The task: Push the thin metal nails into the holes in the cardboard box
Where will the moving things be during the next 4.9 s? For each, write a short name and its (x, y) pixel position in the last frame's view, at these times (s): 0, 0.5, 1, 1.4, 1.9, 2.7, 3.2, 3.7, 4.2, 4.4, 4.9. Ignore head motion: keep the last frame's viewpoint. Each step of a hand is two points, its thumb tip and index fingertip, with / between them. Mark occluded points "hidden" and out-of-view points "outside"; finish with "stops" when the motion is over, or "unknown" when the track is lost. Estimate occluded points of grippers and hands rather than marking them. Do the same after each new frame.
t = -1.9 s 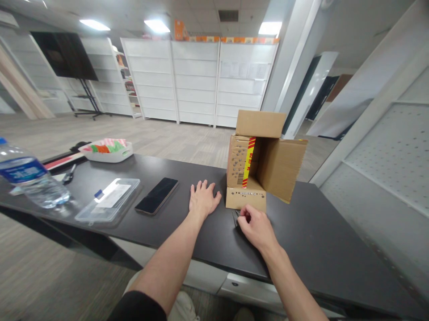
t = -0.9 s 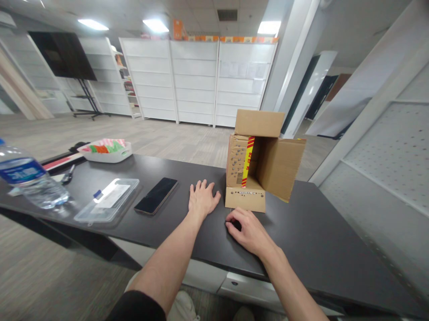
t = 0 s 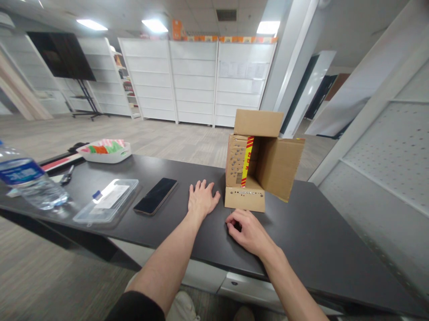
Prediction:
right hand: (232, 224)/(228, 226) (233, 224)/(230, 225) (239, 216)/(234, 213) (236, 218)/(231, 216) (242, 210)/(238, 202) (240, 195)/(240, 193) (238, 192)/(238, 192) (238, 193)/(239, 193) (240, 193)/(240, 194) stops

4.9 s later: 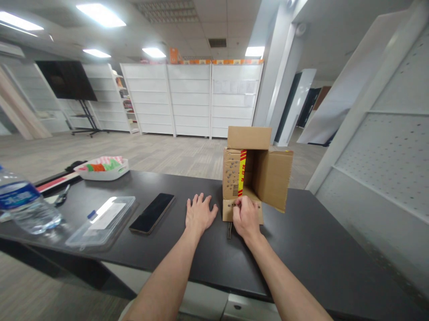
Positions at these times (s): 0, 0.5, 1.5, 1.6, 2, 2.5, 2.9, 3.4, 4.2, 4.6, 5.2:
thin metal nail: (236, 204) (233, 205) (231, 231) (230, 234) (229, 242) hidden hidden hidden hidden (232, 231) (232, 231)
right hand: (239, 207)/(236, 206) (242, 207)/(241, 205) (240, 239)/(236, 240) (240, 239)/(236, 241) (235, 249)/(229, 243) (229, 239)/(224, 235) (228, 239)/(221, 230) (227, 237)/(225, 237) (230, 236)/(227, 235) (241, 214)/(238, 208) (241, 207)/(240, 204)

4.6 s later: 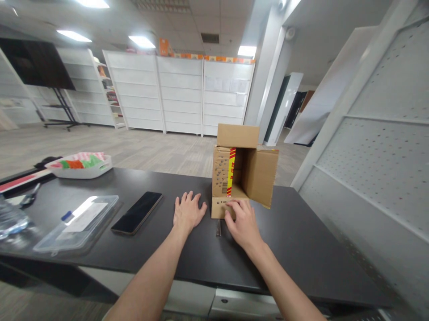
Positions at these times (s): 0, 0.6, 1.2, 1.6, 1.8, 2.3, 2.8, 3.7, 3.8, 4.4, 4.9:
thin metal nail: hidden hidden hidden hidden hidden (227, 202) (226, 202) (226, 207) (224, 212) (221, 229) (221, 229)
right hand: (230, 212)/(227, 205) (230, 205)/(229, 201) (230, 202)/(229, 202) (230, 202)/(228, 202) (229, 203)/(228, 203) (229, 207)/(226, 204) (229, 205)/(227, 203) (228, 211)/(228, 209) (227, 214)/(226, 212) (225, 231)/(225, 232) (226, 236)/(224, 236)

